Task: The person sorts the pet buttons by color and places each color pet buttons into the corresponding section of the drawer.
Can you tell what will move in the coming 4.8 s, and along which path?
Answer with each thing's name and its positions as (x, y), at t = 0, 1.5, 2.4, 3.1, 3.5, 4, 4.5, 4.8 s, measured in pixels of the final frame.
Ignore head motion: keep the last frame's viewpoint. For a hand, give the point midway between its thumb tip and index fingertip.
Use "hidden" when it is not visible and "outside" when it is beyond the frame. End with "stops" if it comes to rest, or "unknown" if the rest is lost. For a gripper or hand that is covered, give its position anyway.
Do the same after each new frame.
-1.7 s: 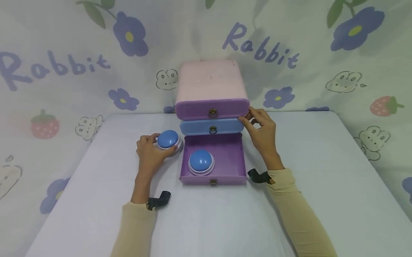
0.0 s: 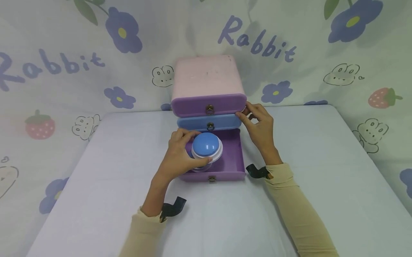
blue pet button: (207, 146) (232, 152) stops
purple plastic drawer: (212, 157) (212, 157) (212, 157) (212, 154) (214, 151) (214, 148) (213, 144) (213, 142)
left hand: (199, 148) (209, 147) (205, 184) (205, 175) (206, 171) (207, 164) (206, 153) (206, 149)

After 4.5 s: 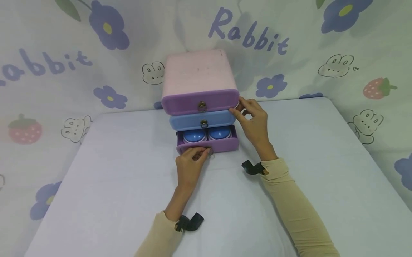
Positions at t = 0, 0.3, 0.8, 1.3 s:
purple plastic drawer: (207, 141) (207, 140) (206, 136) (206, 133)
left hand: (200, 151) (199, 147) (199, 141) (198, 138)

